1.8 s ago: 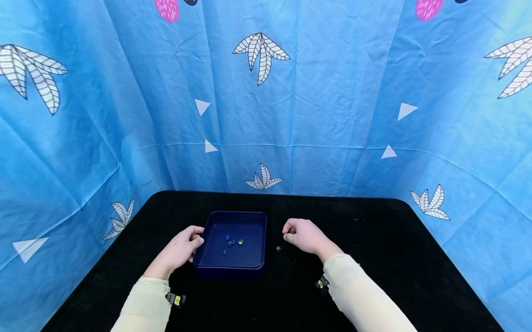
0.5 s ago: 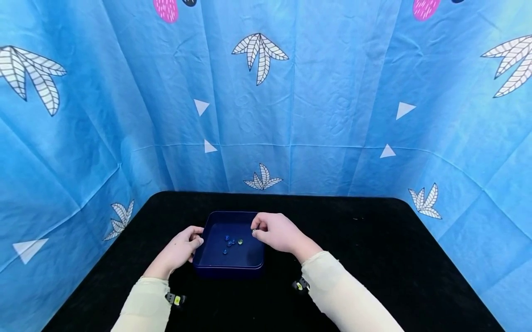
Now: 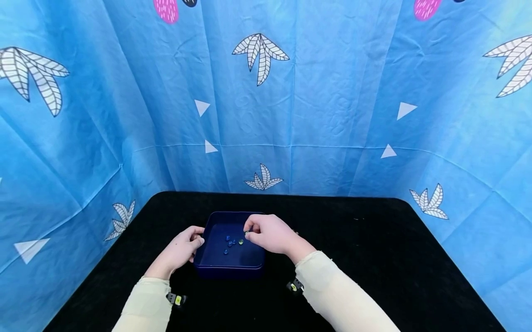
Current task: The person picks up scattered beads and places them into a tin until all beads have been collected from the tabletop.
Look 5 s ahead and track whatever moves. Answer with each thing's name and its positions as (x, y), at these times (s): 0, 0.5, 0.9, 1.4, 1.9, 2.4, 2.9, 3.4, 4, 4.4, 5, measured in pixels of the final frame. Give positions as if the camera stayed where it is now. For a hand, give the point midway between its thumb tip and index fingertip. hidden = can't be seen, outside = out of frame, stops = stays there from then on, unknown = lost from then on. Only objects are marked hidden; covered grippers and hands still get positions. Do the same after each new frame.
green glass bead: (245, 233) (235, 250) stops
red glass bead: (278, 248) (278, 248) (278, 248) (278, 248) (278, 248) (278, 248) (277, 249) (277, 241) (270, 234) (256, 237) (241, 253)
right hand: (242, 235) (243, 237) (247, 237) (259, 237) (272, 241) (273, 249) (276, 252) (275, 242) (268, 235) (253, 238) (246, 243)

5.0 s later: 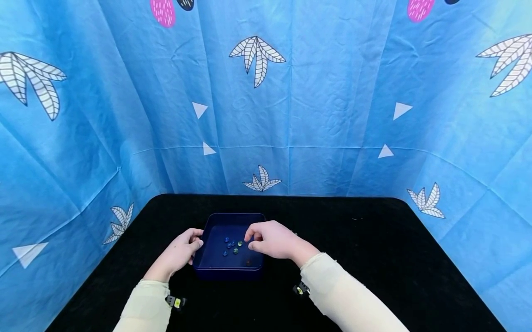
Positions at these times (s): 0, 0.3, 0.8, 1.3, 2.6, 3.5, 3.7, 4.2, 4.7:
green glass bead: (295, 234) hidden hidden hidden (295, 237) (294, 234) (290, 232) (279, 231) (267, 231)
right hand: (245, 244) (251, 241) (260, 236) (279, 234) (293, 241) (292, 238) (289, 237) (278, 234) (265, 233)

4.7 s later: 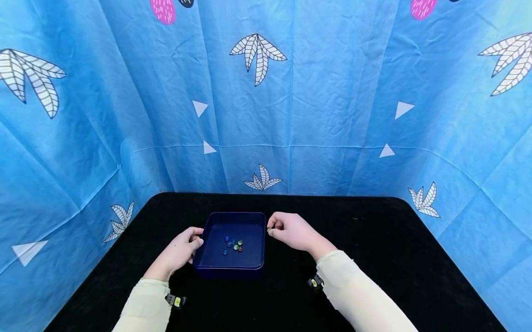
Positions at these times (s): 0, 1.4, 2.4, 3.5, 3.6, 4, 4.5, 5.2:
green glass bead: (269, 230) (238, 241) stops
red glass bead: (291, 232) (291, 232) (291, 232) (292, 234) (291, 234) (291, 237) (291, 238) (271, 229)
right hand: (266, 232) (263, 231) (291, 232) (290, 239) (290, 239) (289, 241) (288, 241) (268, 231)

